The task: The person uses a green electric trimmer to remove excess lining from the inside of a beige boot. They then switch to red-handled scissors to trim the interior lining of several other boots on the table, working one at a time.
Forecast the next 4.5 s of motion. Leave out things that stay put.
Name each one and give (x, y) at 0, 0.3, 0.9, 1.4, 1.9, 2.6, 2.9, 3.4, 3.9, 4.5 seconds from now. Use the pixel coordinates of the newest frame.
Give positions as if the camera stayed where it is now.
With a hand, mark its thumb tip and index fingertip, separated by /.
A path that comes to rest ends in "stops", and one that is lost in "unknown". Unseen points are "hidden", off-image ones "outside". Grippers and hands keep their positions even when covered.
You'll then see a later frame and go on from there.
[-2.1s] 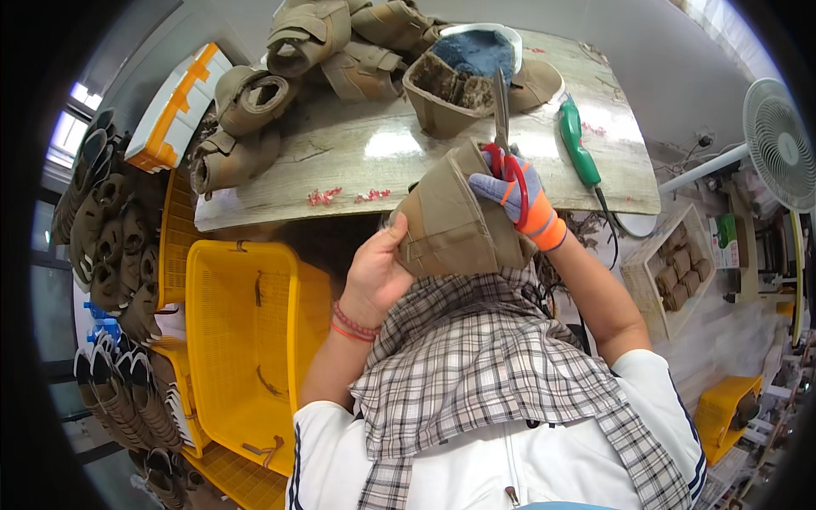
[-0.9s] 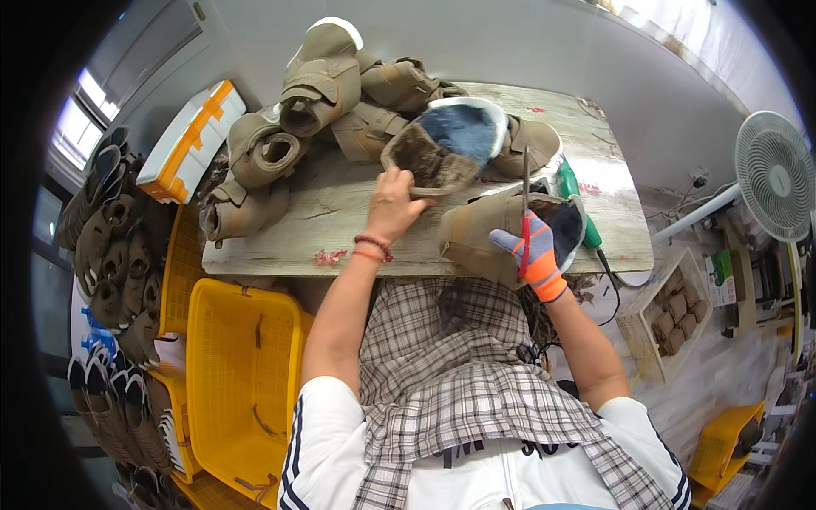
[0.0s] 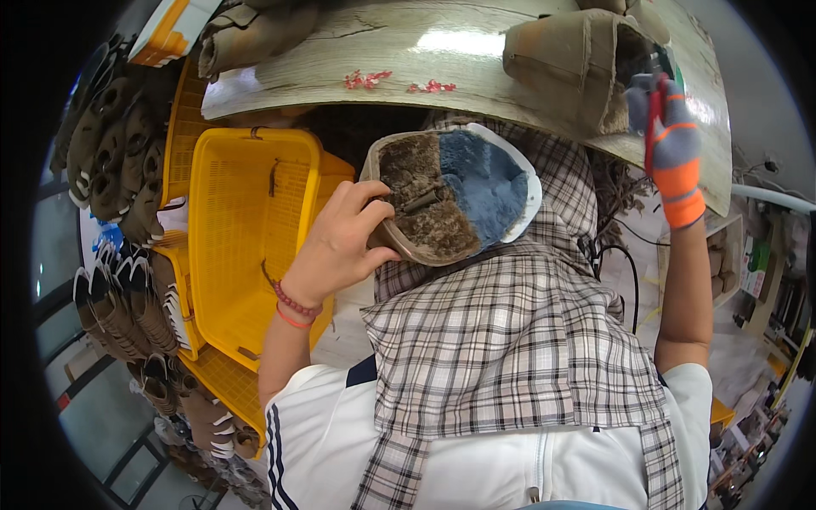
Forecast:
red-handled scissors: (657, 96) (483, 191) (465, 205) (469, 208) (452, 222) (492, 188) (440, 185) (692, 93) (639, 40) (675, 99)
beige boot upper: (558, 66) (558, 66) (558, 66) (558, 66) (558, 66) (558, 66) (558, 66) (567, 60) (553, 36) (541, 41)
beige boot upper: (446, 194) (440, 193) (432, 201) (424, 213) (426, 211) (430, 209) (513, 172) (712, 140) (643, 71) (626, 76)
left hand: (394, 255)/(390, 217) (345, 218)/(345, 200) (367, 239)/(378, 230) (378, 254)/(375, 233) (379, 251)/(376, 233) (374, 242)/(375, 225) (403, 199)/(410, 166) (490, 49)/(504, 49) (520, 13)/(531, 17) outside
right hand: (639, 103)/(641, 83) (501, 204)/(507, 185) (478, 216)/(489, 204) (486, 220)/(499, 201) (474, 223)/(480, 209) (490, 229)/(504, 195) (446, 229)/(453, 185) (682, 105)/(694, 99) (603, 43)/(618, 35) (657, 98)/(652, 87)

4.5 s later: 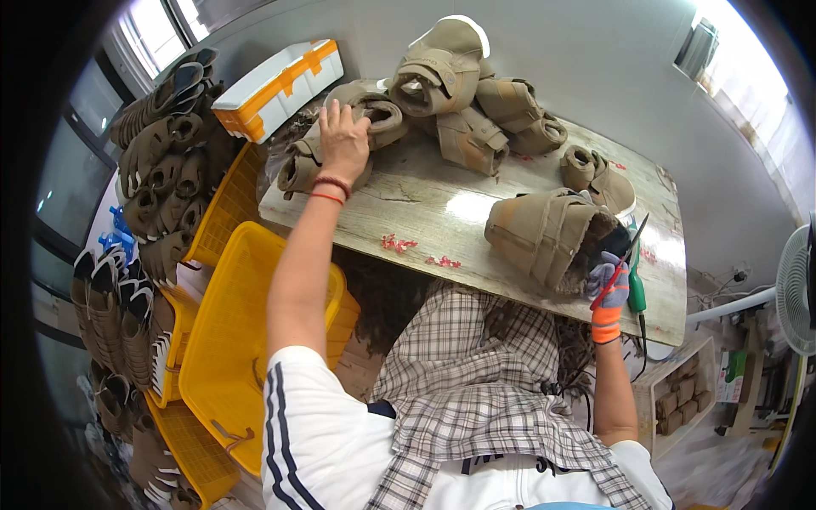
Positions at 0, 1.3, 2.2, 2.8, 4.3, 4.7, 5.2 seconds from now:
red-handled scissors: (624, 261) (460, 346) (463, 341) (533, 333) (604, 244) (648, 253) (597, 224)
beige boot upper: (525, 235) (525, 235) (525, 235) (525, 235) (511, 217) (490, 222) (486, 217)
beige boot upper: (584, 250) (584, 250) (584, 250) (584, 250) (563, 228) (544, 234) (536, 227)
beige boot upper: (367, 117) (429, 344) (429, 344) (515, 327) (600, 253) (607, 257) (573, 237)
left hand: (364, 128)/(365, 124) (370, 343)/(385, 334) (373, 344)/(387, 335) (452, 349)/(461, 336) (497, 212)/(504, 208) (482, 212)/(489, 205) (477, 205)/(487, 203)
right hand: (608, 265)/(606, 255) (478, 354)/(484, 343) (478, 356)/(487, 338) (498, 359)/(517, 329) (575, 246)/(585, 233) (615, 276)/(624, 248) (569, 239)/(574, 225)

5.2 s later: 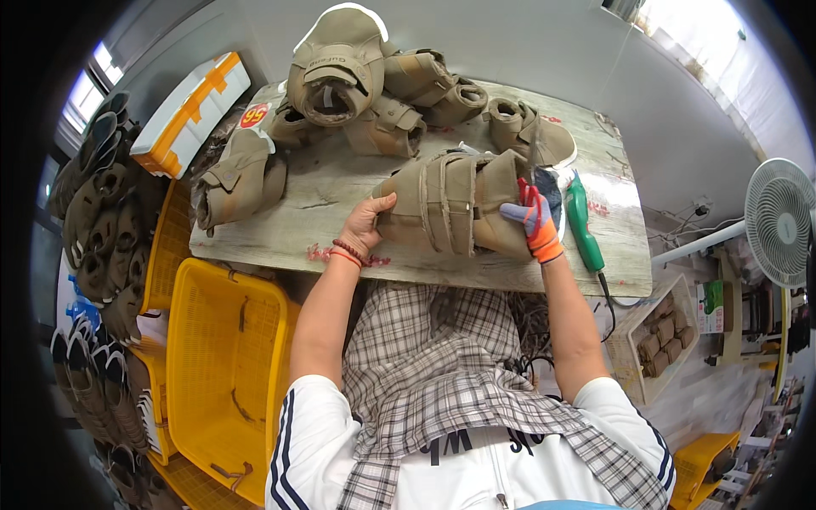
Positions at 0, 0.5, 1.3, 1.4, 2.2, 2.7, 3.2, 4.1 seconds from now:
red-handled scissors: (530, 186) (515, 187) (575, 226) (577, 230) (413, 349) (410, 342) (409, 360) (403, 358)
beige boot upper: (240, 182) (240, 182) (233, 186) (207, 191) (378, 361) stops
left hand: (393, 194)/(406, 188) (403, 192)/(415, 191) (209, 201)/(196, 200) (184, 198)/(175, 198) (308, 363)/(328, 358) (317, 367)/(335, 361) stops
right hand: (501, 209)/(506, 192) (492, 197)/(495, 189) (566, 236)/(548, 225) (570, 241)/(552, 229) (434, 355)/(435, 338) (427, 350)/(427, 333) (426, 366)/(431, 348) (423, 358)/(430, 345)

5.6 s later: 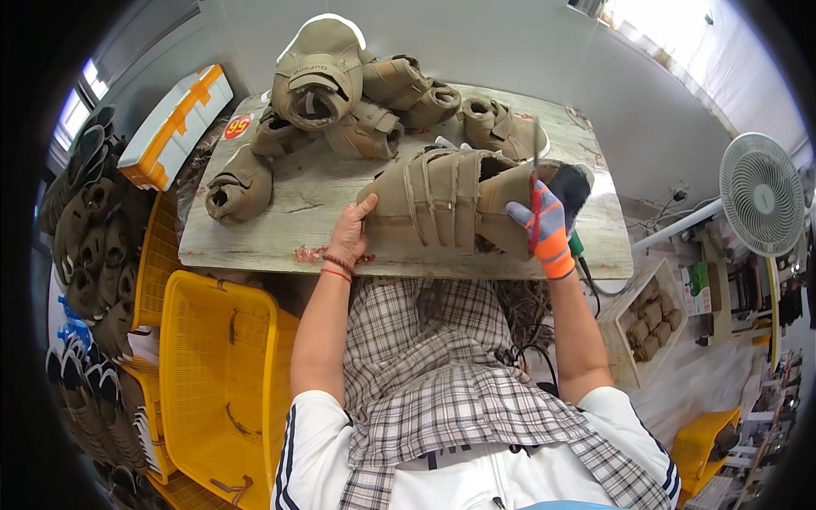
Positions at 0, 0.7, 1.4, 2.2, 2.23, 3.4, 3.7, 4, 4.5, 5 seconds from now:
red-handled scissors: (535, 186) (511, 199) (562, 217) (395, 330) (394, 330) (393, 354) (388, 354) (410, 339) (445, 344) (545, 195)
beige boot upper: (520, 204) (509, 201) (506, 212) (506, 212) (506, 212) (506, 212) (506, 212) (506, 212) (506, 212) (492, 201)
beige boot upper: (240, 189) (240, 189) (204, 210) (359, 340) (360, 340) (368, 356) (369, 356) (370, 356) (441, 319) (536, 215)
left hand: (370, 194)/(383, 192) (364, 187)/(360, 188) (163, 248)/(172, 248) (302, 372)/(315, 359) (303, 373)/(316, 359) (310, 380)/(320, 363) (312, 378)/(322, 359) (315, 377)/(320, 362) (361, 337)/(372, 322) (364, 190)/(370, 187)
right hand: (511, 206)/(519, 185) (497, 195)/(494, 192) (549, 231)/(538, 217) (411, 339)/(411, 323) (410, 338)/(411, 323) (413, 358)/(411, 342) (410, 354)/(414, 340) (418, 358)/(421, 331) (415, 363)/(433, 331) (522, 211)/(531, 193)

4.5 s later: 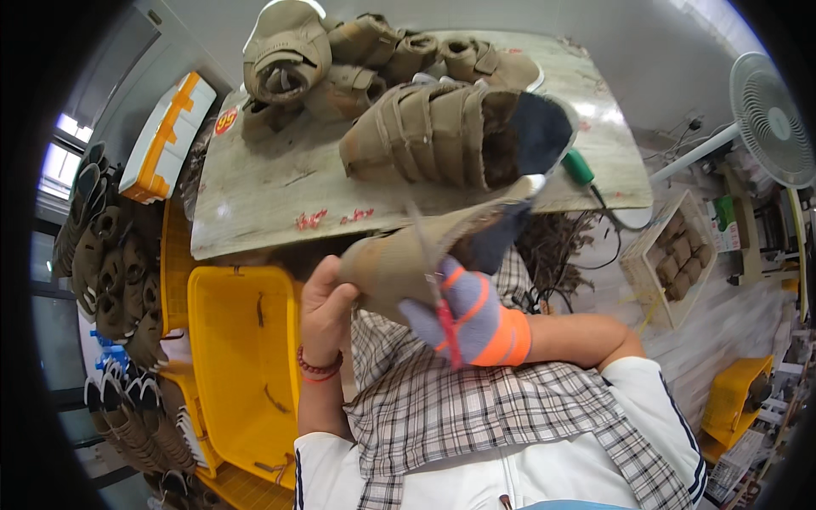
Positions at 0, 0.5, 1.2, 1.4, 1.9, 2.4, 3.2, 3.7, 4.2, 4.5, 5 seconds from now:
red-handled scissors: (436, 288) (538, 122) (520, 118) (529, 133) (573, 154) (454, 257) (389, 306) (388, 302) (396, 281) (512, 248) (563, 122)
beige boot upper: (491, 135) (488, 139) (474, 130) (479, 133) (479, 133) hidden hidden hidden hidden hidden (466, 128)
beige boot upper: (427, 261) (530, 142) (512, 122) (513, 130) (513, 130) (513, 130) (513, 130) (513, 130) (513, 130) (513, 130) (488, 130)
beige boot upper: (286, 54) (286, 54) (286, 54) (286, 54) (213, 77) (360, 287) (375, 309) (374, 308) (400, 281) (475, 235) (530, 128)
left hand: (351, 292)/(363, 275) (353, 149)/(360, 146) (342, 143)/(360, 147) (317, 141)/(301, 136) (198, 106)/(194, 103) (297, 331)/(307, 313) (324, 341)/(335, 323) (325, 339)/(337, 322) (335, 310)/(348, 292) (399, 256)/(412, 246) (342, 151)/(354, 144)
right hand: (405, 312)/(421, 276) (516, 142)/(523, 122) (498, 125)/(499, 123) (519, 139)/(514, 145) (570, 163)/(552, 159) (473, 271)/(470, 247) (407, 304)/(409, 286) (408, 300)/(409, 285) (397, 310)/(400, 279) (473, 267)/(491, 231) (527, 142)/(531, 121)

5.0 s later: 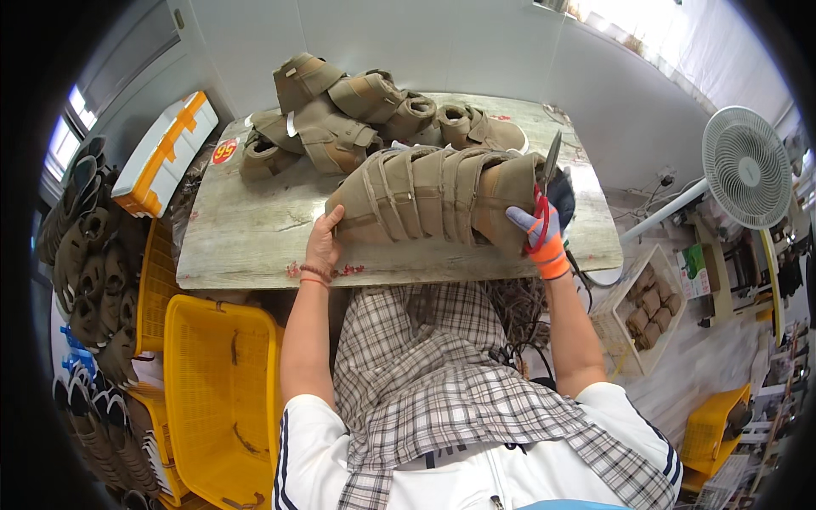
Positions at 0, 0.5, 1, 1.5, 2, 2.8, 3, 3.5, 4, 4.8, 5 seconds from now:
red-handled scissors: (542, 194) (512, 159) (525, 193) (558, 223) (537, 255) (409, 350) (399, 364) (395, 364) (393, 370) (384, 378) (382, 377)
beige boot upper: (353, 204) (348, 204) (339, 213) (339, 213) (339, 213) (339, 213) (339, 213) hidden hidden hidden hidden
beige boot upper: (513, 200) (500, 182) (512, 192) (512, 203) stops
beige boot upper: (337, 136) (337, 136) (337, 136) (309, 122) (328, 281) (362, 369) (359, 369) (357, 372) (362, 384) stops
left hand: (336, 207)/(348, 200) (331, 185)/(350, 183) (298, 187)/(302, 191) (298, 115)/(298, 107) (321, 334)/(316, 327) (312, 382)/(322, 373) (308, 379)/(318, 369) (328, 396)/(332, 391) (330, 408)/(333, 399) stops
right hand: (509, 212)/(514, 192) (487, 184)/(480, 166) (515, 203)/(509, 199) (557, 226)/(536, 226) (521, 266)/(507, 254) (424, 360)/(426, 344) (417, 370)/(416, 352) (411, 368)/(415, 352) (407, 372)/(413, 355) (403, 371)/(405, 359) (399, 370)/(400, 360)

